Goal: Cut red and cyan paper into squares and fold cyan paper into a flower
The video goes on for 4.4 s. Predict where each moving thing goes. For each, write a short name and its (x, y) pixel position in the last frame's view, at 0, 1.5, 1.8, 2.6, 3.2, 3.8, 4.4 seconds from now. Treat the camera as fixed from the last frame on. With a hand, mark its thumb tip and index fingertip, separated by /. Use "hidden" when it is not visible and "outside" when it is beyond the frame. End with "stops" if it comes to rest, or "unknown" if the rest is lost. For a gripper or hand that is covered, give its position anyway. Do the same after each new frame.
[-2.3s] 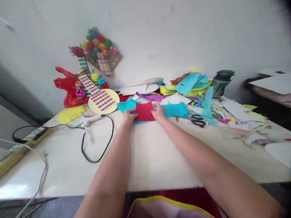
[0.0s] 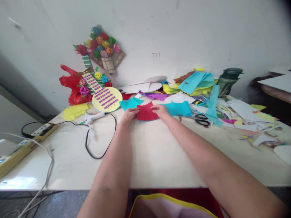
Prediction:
left hand: (141, 112)/(141, 109) (140, 115)/(142, 110) (140, 115)/(142, 109) (139, 112)/(134, 105) stops
right hand: (153, 111)/(150, 108) (154, 111)/(151, 109) (153, 111)/(150, 109) (140, 119)/(141, 111) (140, 119)/(140, 110) (140, 121)/(139, 112) (139, 122)/(138, 113)

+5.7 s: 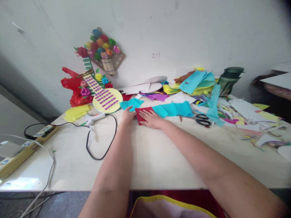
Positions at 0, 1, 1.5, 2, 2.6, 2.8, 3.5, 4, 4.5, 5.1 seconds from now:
left hand: (137, 114)/(132, 106) (138, 114)/(135, 107) (133, 113)/(132, 107) (154, 111)/(148, 108) (133, 104)/(136, 103) (118, 108)/(123, 104) (121, 109)/(127, 106) (122, 109)/(127, 106) (133, 103)/(140, 100) (131, 105)/(137, 101)

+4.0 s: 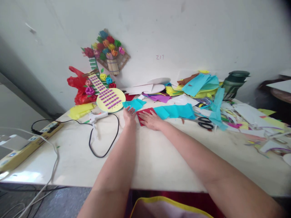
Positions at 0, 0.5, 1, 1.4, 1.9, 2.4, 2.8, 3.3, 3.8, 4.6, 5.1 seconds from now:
left hand: (124, 108)/(130, 106) (136, 103)/(143, 101) (134, 105)/(140, 101) unknown

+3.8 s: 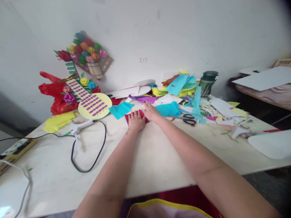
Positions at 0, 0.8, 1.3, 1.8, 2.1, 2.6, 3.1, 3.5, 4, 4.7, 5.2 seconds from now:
left hand: (144, 117)/(139, 112) (145, 116)/(139, 112) (145, 116)/(139, 112) (143, 116)/(138, 112) (138, 114)/(136, 109) (129, 119)/(135, 115) (138, 121)/(136, 117) (139, 122)/(137, 118) (136, 121)/(137, 118) (120, 114)/(119, 116) (131, 121)/(125, 124)
right hand: (144, 109)/(144, 104) (151, 111)/(151, 107) (143, 106)/(140, 102) unknown

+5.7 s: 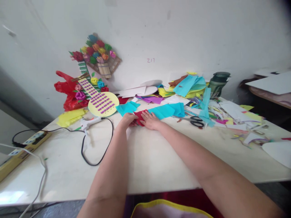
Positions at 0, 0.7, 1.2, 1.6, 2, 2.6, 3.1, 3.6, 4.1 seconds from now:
red paper square: (140, 119) (144, 116) (145, 116) (146, 118) (148, 118) (145, 112) stops
left hand: (138, 119)/(136, 120) (142, 117)/(141, 119) (141, 118)/(142, 120) (144, 117)/(142, 120) (143, 119)/(142, 120) stops
right hand: (140, 120)/(141, 114) (143, 121)/(142, 113) (143, 122)/(142, 112) (148, 120)/(144, 110) (147, 115)/(142, 115) (143, 124)/(142, 120) (143, 123)/(141, 119) (145, 120)/(145, 120) (143, 120)/(142, 116)

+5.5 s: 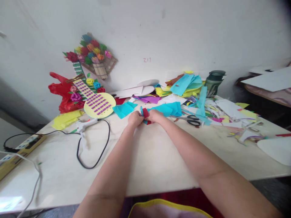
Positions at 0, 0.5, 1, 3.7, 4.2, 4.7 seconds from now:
black-handled scissors: (190, 119) (190, 119) (190, 119) (180, 116) (184, 113) (188, 109)
left hand: (143, 118)/(141, 118) (147, 115)/(143, 115) (146, 112)/(144, 111) stops
right hand: (144, 119)/(149, 121) (144, 118)/(150, 121) (143, 117)/(149, 119) (186, 122)/(181, 118) unknown

